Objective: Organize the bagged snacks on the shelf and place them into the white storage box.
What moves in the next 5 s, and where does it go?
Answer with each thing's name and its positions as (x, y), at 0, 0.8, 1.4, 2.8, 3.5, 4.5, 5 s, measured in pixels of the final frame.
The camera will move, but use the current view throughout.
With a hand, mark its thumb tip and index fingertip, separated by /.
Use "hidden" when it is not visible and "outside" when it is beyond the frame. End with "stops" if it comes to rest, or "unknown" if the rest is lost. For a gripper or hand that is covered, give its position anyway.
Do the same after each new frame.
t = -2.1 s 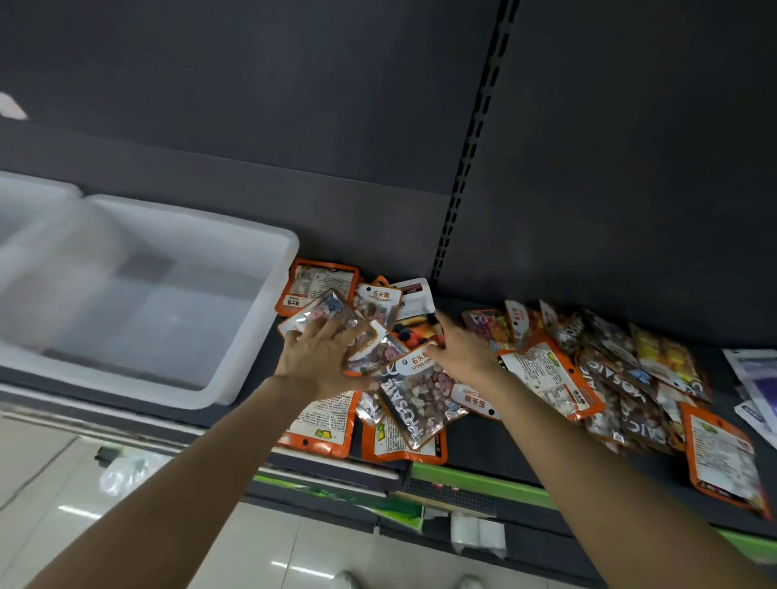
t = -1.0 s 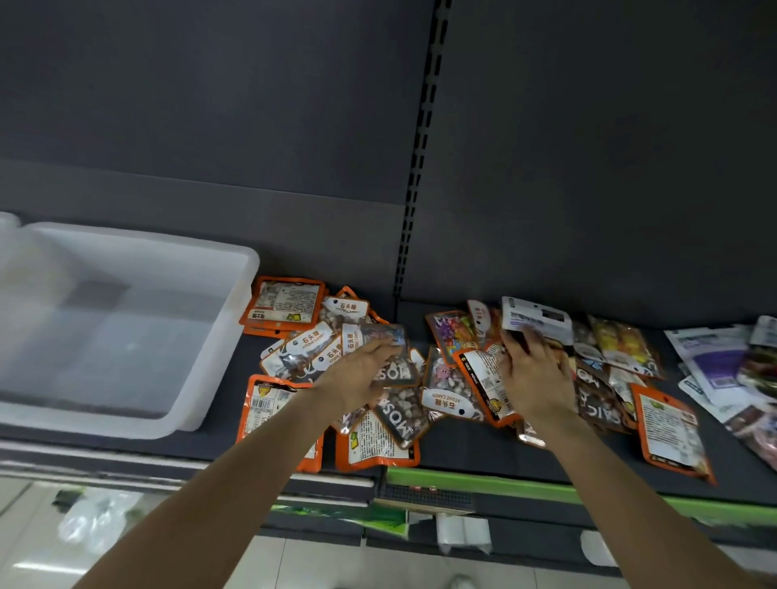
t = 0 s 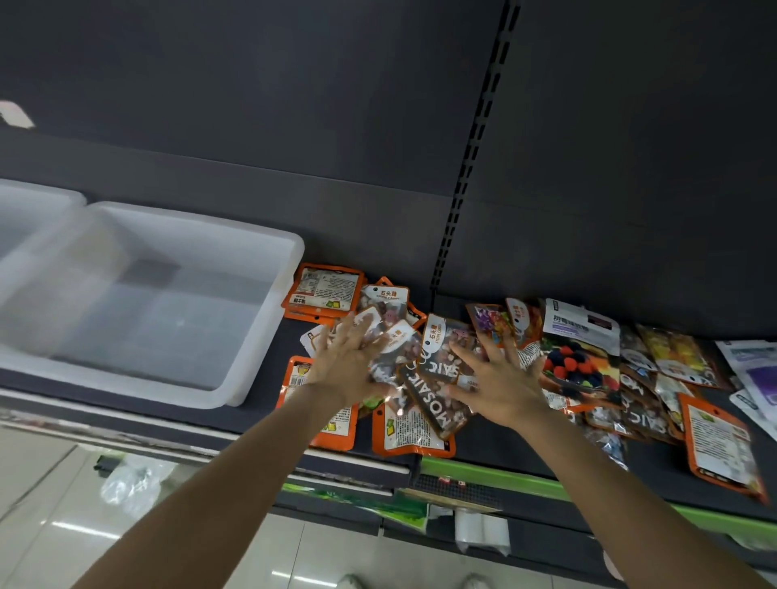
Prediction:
berry candy pouch: (580, 355) (580, 355) (580, 355) (580, 355) (580, 355) (609, 358) outside
green pear candy pouch: hidden (324, 342) (340, 343) (292, 257) (344, 266) (614, 304) outside
brown Mosaic candy bag: (433, 395) (374, 355) (370, 355) (364, 375) hidden hidden hidden
orange-edged snack packet: (318, 406) (340, 410) (318, 403) stops
left hand: (398, 386)/(393, 329) (381, 393)/(379, 335) (336, 361)/(317, 322) (247, 237)/(259, 229) (307, 237)/(318, 233) (632, 259)/(640, 252) outside
right hand: (439, 383)/(450, 333) (384, 373)/(395, 323) (363, 394)/(407, 319) (383, 393)/(405, 333) (380, 382)/(388, 345) (656, 314)/(653, 309) outside

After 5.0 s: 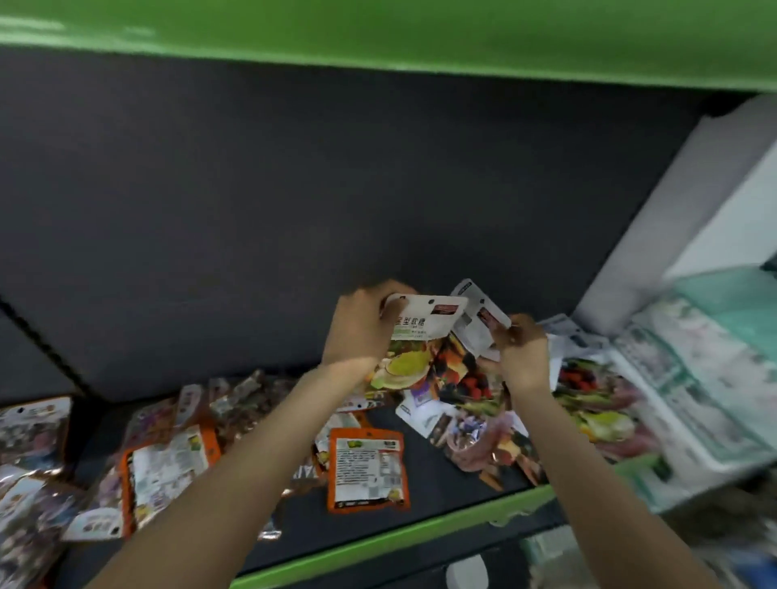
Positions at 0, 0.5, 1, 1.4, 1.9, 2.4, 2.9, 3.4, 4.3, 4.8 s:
berry candy pouch: (467, 346) (553, 339) (543, 333) stops
green pear candy pouch: (413, 342) (476, 329) (491, 369) (504, 374) (483, 355) (491, 350) stops
orange-edged snack packet: (168, 474) (168, 474) (168, 474) (168, 474) (168, 474) (168, 474) (37, 492) outside hidden hidden
orange-edged snack packet: (368, 470) (368, 470) (368, 470) (368, 470) (368, 470) (372, 471) (215, 534) (146, 544) outside outside
yellow Mosaic candy bag: (355, 386) (355, 386) (355, 386) (355, 386) (355, 386) (355, 386) (278, 408) (269, 409) stops
left hand: (398, 293)/(413, 292) (447, 301)/(441, 294) (489, 369)/(459, 328) (534, 387)/(512, 348) (513, 380)/(506, 349) (338, 468)/(308, 401) (164, 532)/(163, 438) (39, 532)/(49, 475) outside outside
right hand: (492, 325)/(491, 326) (583, 355)/(606, 326) (559, 357)/(577, 316) (554, 358)/(548, 334) (540, 359)/(527, 328) (350, 440)/(350, 386) (183, 515)/(211, 415) (103, 500)/(103, 434) (86, 507)/(144, 414) (48, 484)/(74, 413)

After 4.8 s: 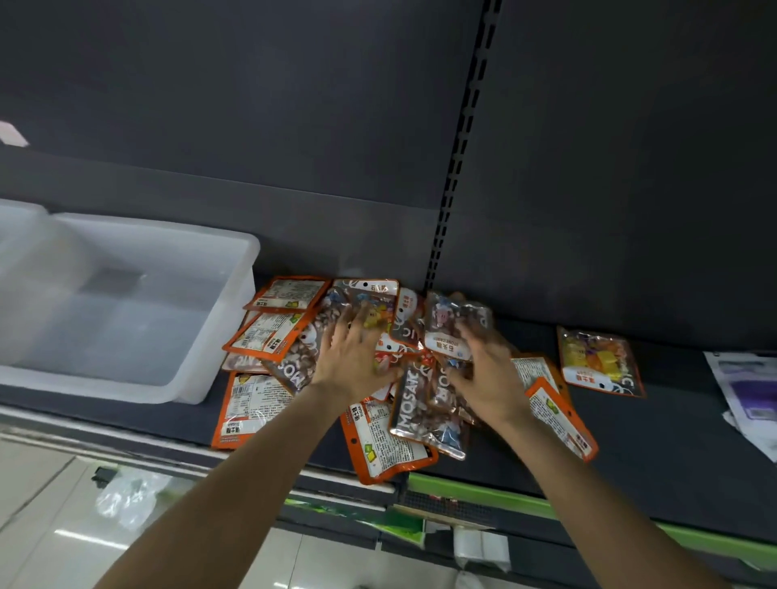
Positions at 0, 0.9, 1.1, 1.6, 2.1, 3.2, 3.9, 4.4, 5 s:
green pear candy pouch: outside outside outside outside outside (757, 401) (698, 392) (676, 381) (676, 381)
orange-edged snack packet: (559, 420) (537, 417) (541, 427) (527, 423) stops
left hand: (400, 361)/(384, 314) (465, 398)/(464, 359) (482, 374)/(471, 362) outside outside outside outside/(753, 365) outside outside
right hand: (442, 363)/(462, 310) (487, 377)/(505, 349) (552, 388)/(561, 354) outside outside outside outside outside outside

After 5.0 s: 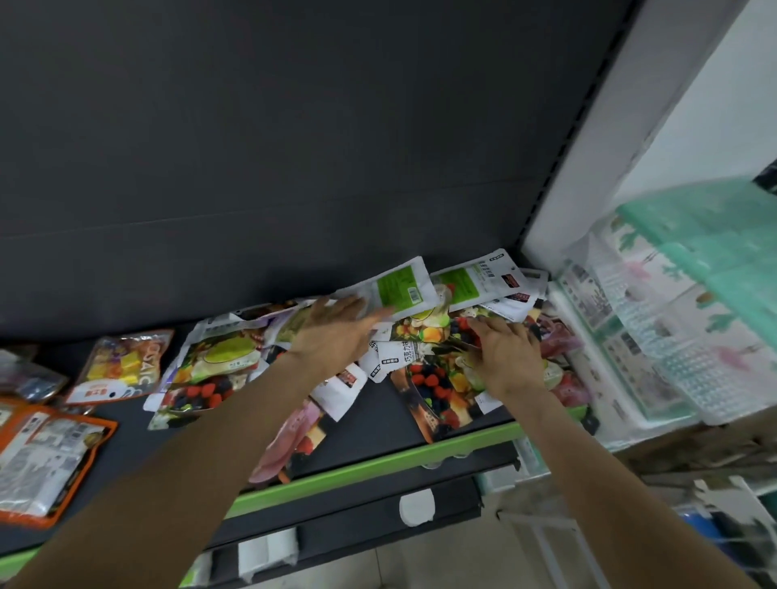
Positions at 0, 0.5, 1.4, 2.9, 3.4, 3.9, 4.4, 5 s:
berry pouch with purple back label: hidden hidden hidden (500, 298) (500, 298) (500, 298) (500, 298) (506, 320)
white pouch with green back label: hidden hidden hidden hidden (478, 358) (456, 313) (434, 311) (432, 316)
pink chocolate candy pouch: (568, 386) (568, 386) (568, 386) (568, 386) (534, 368) (534, 379) (528, 383) (545, 385)
pink chocolate candy pouch: hidden hidden hidden (444, 292) (444, 292) (445, 272) hidden hidden
pink chocolate candy pouch: (285, 440) (226, 433) stops
left hand: (372, 331)/(392, 299) (436, 356)/(449, 308) (431, 319)/(442, 285) (456, 380)/(467, 319) (476, 385)/(477, 327) (429, 314)/(458, 283) (418, 299)/(433, 277) (419, 304)/(430, 278)
right hand: (465, 347)/(471, 309) (464, 332)/(466, 297) (476, 335)/(476, 325) (481, 363)/(472, 329) (504, 382)/(517, 343) (508, 401)/(511, 352) (502, 376)/(515, 339) (476, 386)/(483, 337)

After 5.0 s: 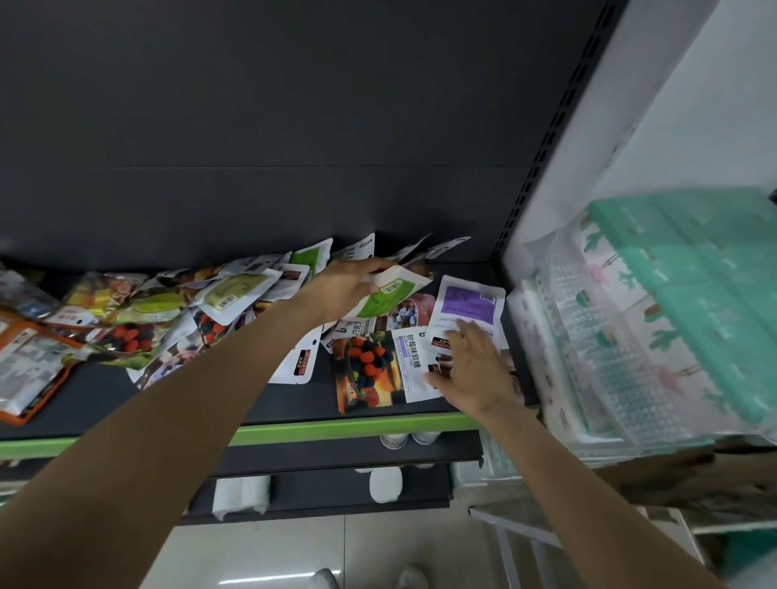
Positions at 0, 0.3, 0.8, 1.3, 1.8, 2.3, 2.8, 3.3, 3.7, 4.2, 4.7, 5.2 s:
berry pouch with purple back label: (467, 311) (467, 308) (467, 308) (467, 308) (470, 318) (476, 328) (464, 294) (118, 335) outside outside outside outside
white pouch with green back label: (387, 295) (378, 292) (377, 290) (380, 285) (412, 313) (419, 326) (389, 308) outside outside outside outside outside
left hand: (374, 281)/(392, 257) (361, 278)/(379, 252) (359, 275)/(367, 262) (357, 270)/(367, 258) (398, 315)/(395, 302) (412, 323)/(413, 321) (371, 262)/(365, 269) outside outside outside outside outside
right hand: (421, 371)/(442, 325) (395, 394)/(401, 348) (373, 386)/(389, 329) (378, 377)/(396, 323) (475, 357)/(471, 353) (497, 337)/(495, 337) (469, 264)/(463, 268) (89, 274)/(88, 281) outside outside outside outside

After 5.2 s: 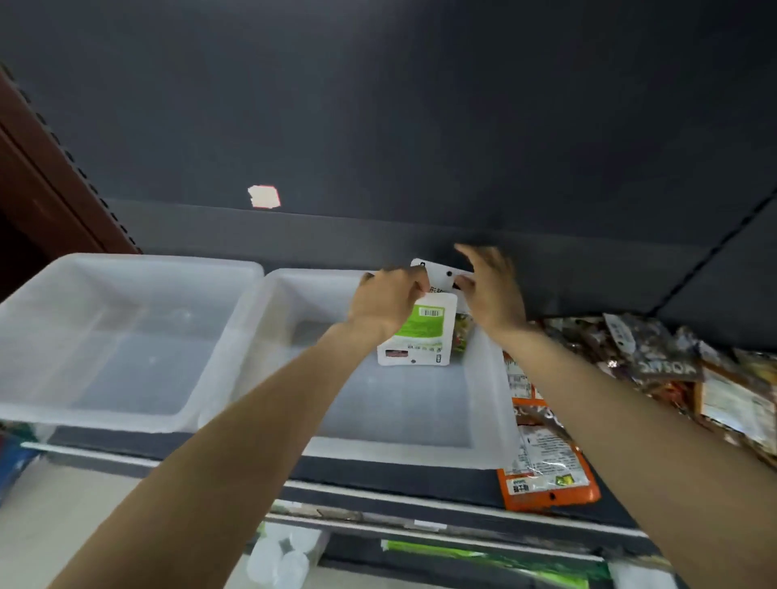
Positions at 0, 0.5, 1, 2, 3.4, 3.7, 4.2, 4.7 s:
berry pouch with purple back label: (447, 304) (462, 284) (443, 299) hidden hidden hidden hidden hidden
white pouch with green back label: (419, 328) (438, 323) (428, 360) hidden hidden hidden hidden hidden
left hand: (414, 282)/(423, 287) (437, 283)/(457, 262) (465, 296)/(473, 271) outside outside outside outside outside
right hand: (460, 277)/(457, 249) (488, 315)/(489, 281) (503, 315)/(500, 294) outside outside outside outside outside

